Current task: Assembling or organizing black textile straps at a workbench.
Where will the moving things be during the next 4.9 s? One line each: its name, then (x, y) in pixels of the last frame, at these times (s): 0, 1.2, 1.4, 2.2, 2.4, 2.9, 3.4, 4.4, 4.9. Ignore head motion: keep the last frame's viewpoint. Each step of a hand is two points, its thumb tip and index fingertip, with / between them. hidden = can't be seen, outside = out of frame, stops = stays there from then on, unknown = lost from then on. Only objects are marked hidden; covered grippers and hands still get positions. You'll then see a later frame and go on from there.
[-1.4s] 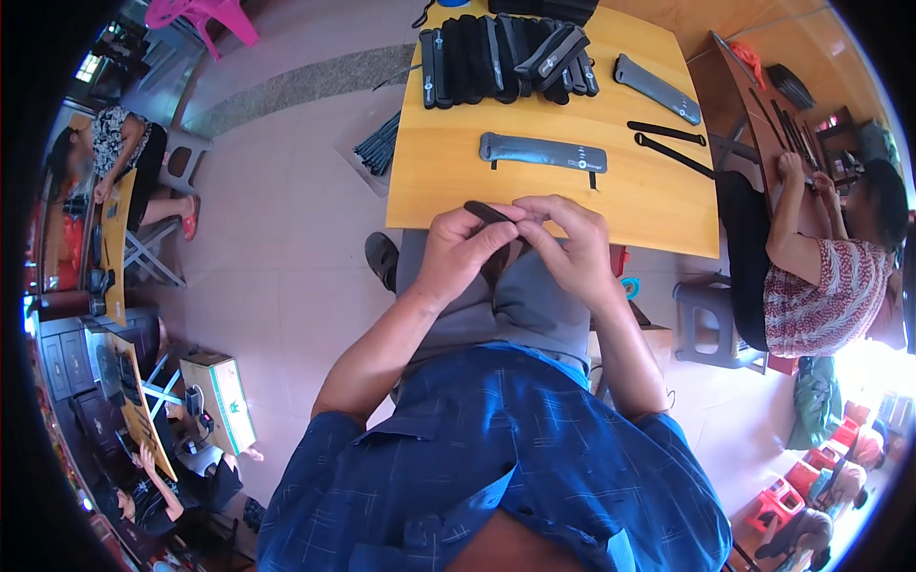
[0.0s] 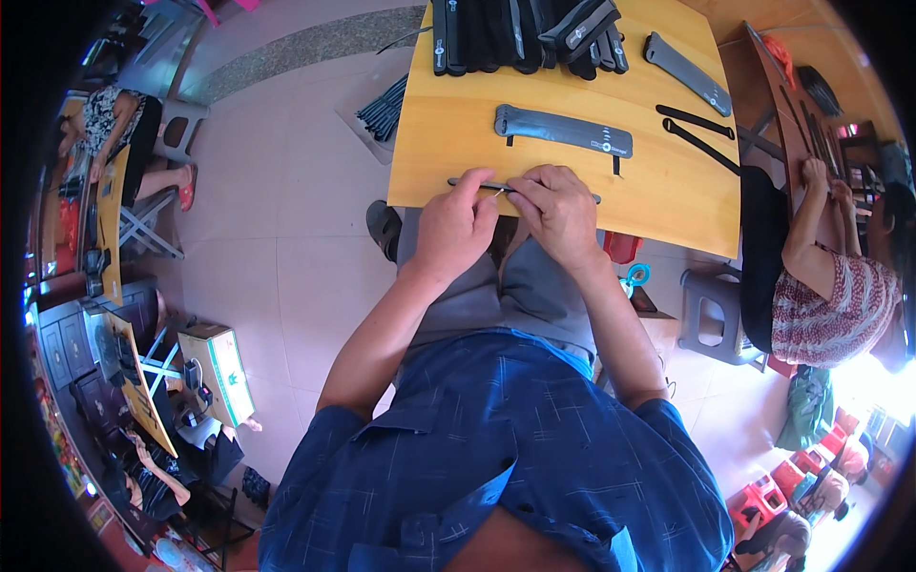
small screwdriver: (491, 197) (495, 188) (496, 187) (494, 187) (492, 187) (473, 183) (463, 179) (451, 178) (451, 177)
left hand: (488, 199)/(489, 176) (490, 193)/(496, 175) (488, 191)/(492, 175) (490, 189)/(496, 178) (488, 188)/(495, 177) (471, 187)/(476, 173) (458, 182)/(466, 169) (448, 178)/(456, 168) (442, 177)/(451, 166)
right hand: (517, 197)/(518, 185) (513, 192)/(515, 183) (513, 190)/(515, 182) (513, 191)/(515, 183) (513, 190)/(515, 183) (515, 191)/(516, 183) (516, 190)/(517, 182) (487, 182)/(489, 176) (474, 180)/(476, 172)

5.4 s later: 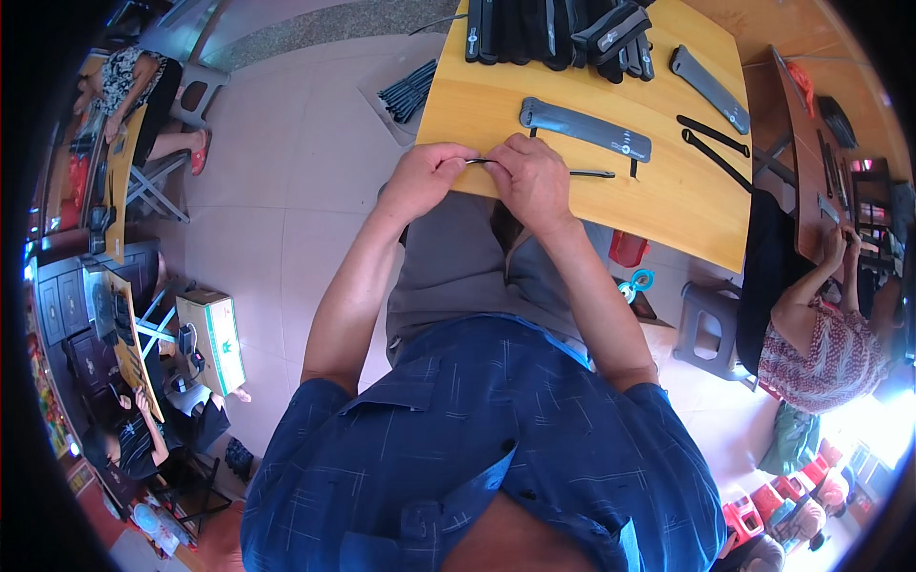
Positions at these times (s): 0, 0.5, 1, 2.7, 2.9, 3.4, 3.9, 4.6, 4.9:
gray logo strap: (530, 167) (531, 166) (539, 161) (537, 193) (530, 219) (594, 201) (612, 191) (608, 190) (602, 188)
left hand: (460, 161)/(472, 157) (459, 158)/(472, 156) (469, 156)/(486, 152) (465, 187)/(484, 184) (468, 221)/(486, 215) (515, 252)/(520, 242) (527, 245)/(536, 237) (525, 243)/(545, 224) (524, 240)/(539, 226)

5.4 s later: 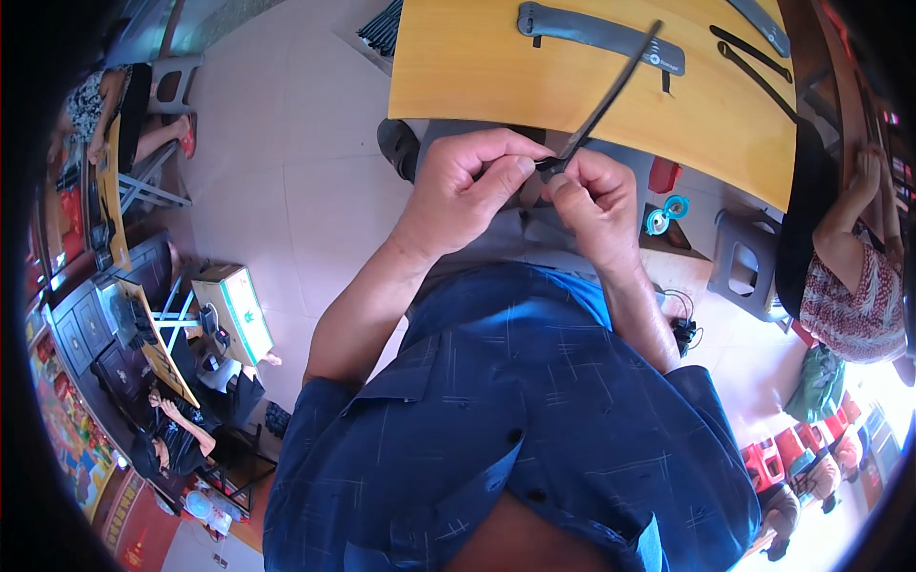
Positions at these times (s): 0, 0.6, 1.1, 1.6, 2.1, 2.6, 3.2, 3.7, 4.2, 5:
gray logo strap: (610, 94) (582, 95) (506, 115) (478, 185) (783, 135) (663, 108) (670, 117) (701, 127) (690, 120) (616, 166)
black strap with buckle: hidden hidden hidden (430, 176) (210, 204) (236, 125) (303, 126) (605, 186) (748, 142) (759, 145)
small screwdriver: hidden hidden hidden hidden hidden (199, 218) (227, 215) hidden hidden (578, 190)
left hand: (527, 162)/(545, 159) (526, 175)/(542, 167) (565, 246)/(539, 211) (337, 164)/(352, 188) (186, 246)/(201, 255) (198, 199)/(218, 202) (232, 189)/(262, 179) (517, 234)/(503, 246) (641, 167)/(643, 123) (582, 171)/(575, 166)
right hand: (547, 180)/(564, 204) (550, 173)/(554, 213) (556, 203)/(563, 244) (605, 232)/(613, 264) (757, 207)/(735, 223) (617, 143)/(592, 142) (611, 149)/(577, 146) (626, 165)/(581, 157) (762, 145)/(749, 152) (651, 163)/(659, 126)

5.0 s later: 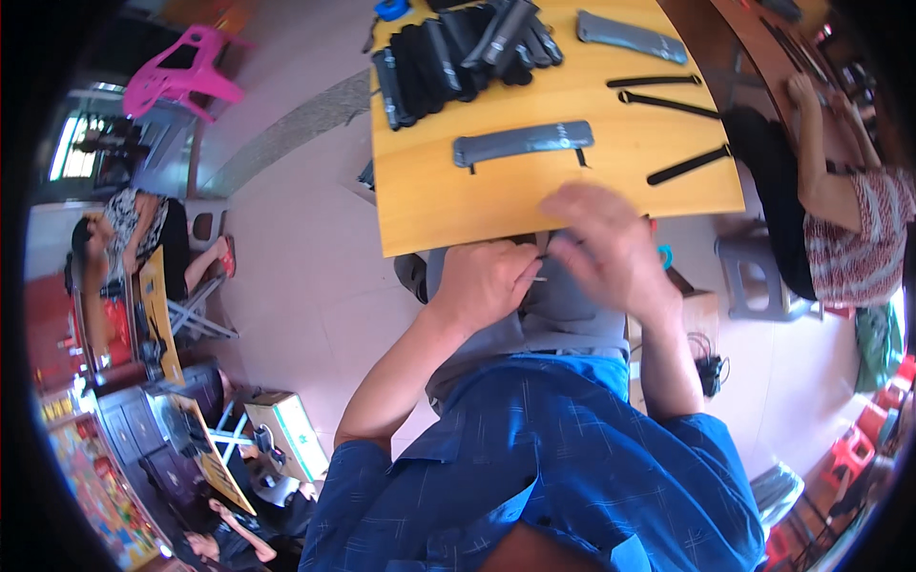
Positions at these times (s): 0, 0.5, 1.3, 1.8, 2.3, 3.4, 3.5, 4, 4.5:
gray logo strap: (545, 249) (481, 210) (471, 215) (479, 214) (484, 209) (500, 199) stops
small screwdriver: (532, 277) (503, 257) (460, 229) (460, 224) (450, 215) (439, 212) (440, 210) (440, 211) (410, 212)
left hand: (531, 262)/(524, 260) (437, 232)/(423, 225) (459, 231)/(461, 215) (459, 227)/(462, 212) (452, 220)/(455, 206) (435, 214)/(439, 201) (435, 214)/(439, 202) (433, 213)/(441, 204) (415, 217)/(421, 202)
right hand: (572, 235)/(563, 203) (499, 206)/(493, 198) (487, 217)/(485, 212) (484, 216)/(482, 210) (483, 213)/(482, 209) (466, 211)/(467, 205) stops

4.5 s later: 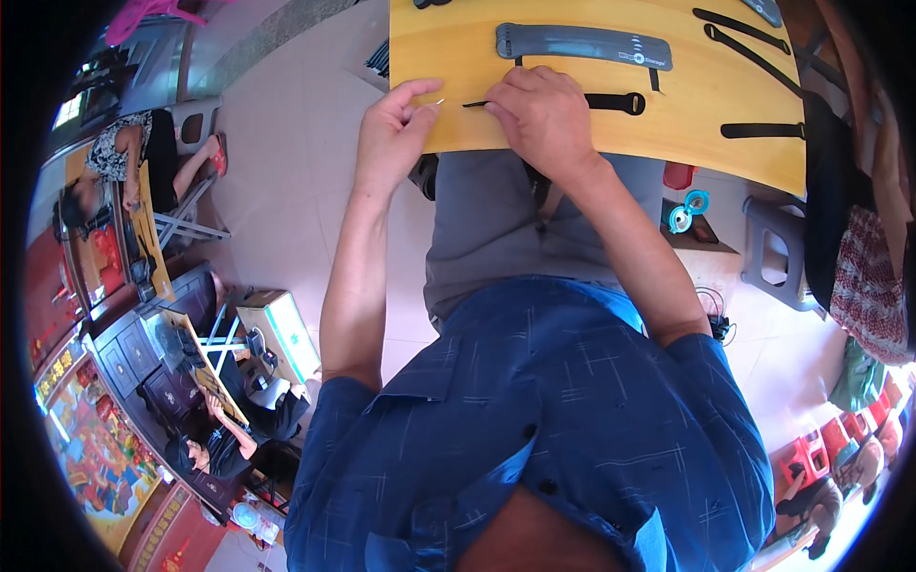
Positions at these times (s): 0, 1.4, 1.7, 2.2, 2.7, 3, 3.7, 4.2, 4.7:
gray logo strap: (551, 103) (543, 102) (537, 71) (577, 89) (537, 94) (522, 117) (404, 143) (485, 251) (836, 242)
gray logo strap with black back: hidden hidden hidden hidden hidden hidden hidden (431, 202) (294, 223)
small screwdriver: (428, 106) (467, 104) hidden hidden hidden hidden hidden hidden hidden
left hand: (434, 111)/(443, 95) (459, 106)/(474, 95) (461, 111)/(471, 96) (499, 134)/(509, 127) (487, 151)/(497, 138) (505, 180)/(511, 168) (488, 221)/(473, 234) (367, 196)/(368, 212) (243, 229)/(252, 224)
right hand: (494, 108)/(495, 103) (498, 105)/(501, 98) (497, 122)/(505, 109) (519, 124)/(515, 142) (516, 146)/(528, 167) (529, 169)/(537, 187) (491, 218)/(500, 236) (629, 216)/(637, 237) (865, 284)/(848, 298)

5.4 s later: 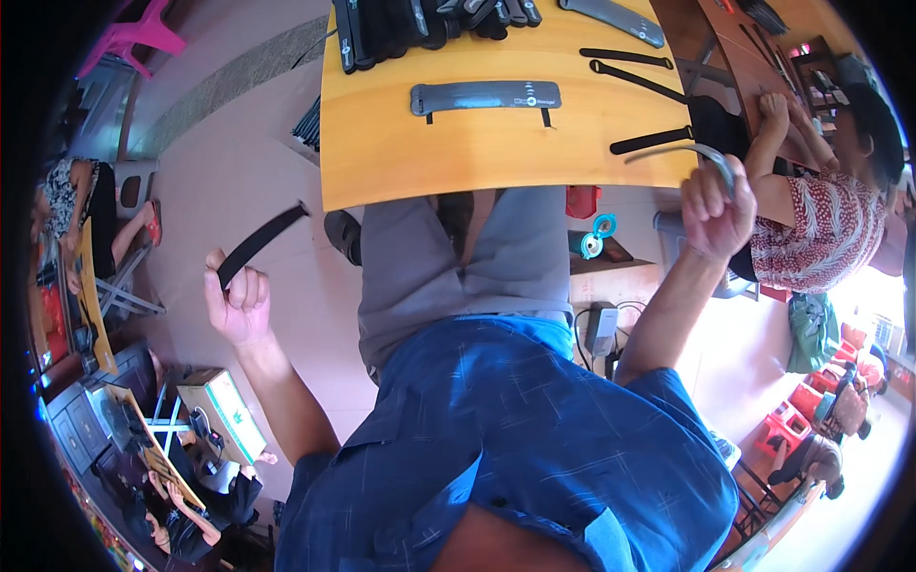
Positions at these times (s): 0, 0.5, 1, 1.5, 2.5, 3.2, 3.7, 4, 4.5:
gray logo strap: (694, 147) (620, 32) (317, 113) (351, 82) (365, 80) stops
gray logo strap with black back: (261, 237) (275, 247) (275, 267) (272, 277) (441, 234) (518, 223) (519, 170) (477, 160) (491, 123)
small screwdriver: hidden hidden hidden hidden (369, 212) (488, 69) (488, 59) stops
left hand: (202, 274)/(218, 282) (214, 273)/(229, 277) (221, 296)/(238, 300) (230, 297)/(249, 305) (363, 218)/(374, 235) (490, 70)/(490, 66) (440, 160)/(448, 155) (401, 173)/(408, 181) (415, 131)/(417, 141)
right hand: (745, 180)/(727, 189) (670, 55)/(660, 73) (369, 85)/(372, 114) (414, 75)/(430, 86) (421, 242)/(415, 226) (502, 234)/(492, 230) (542, 157)/(523, 154) (530, 151)/(519, 149) (574, 112)/(567, 125)

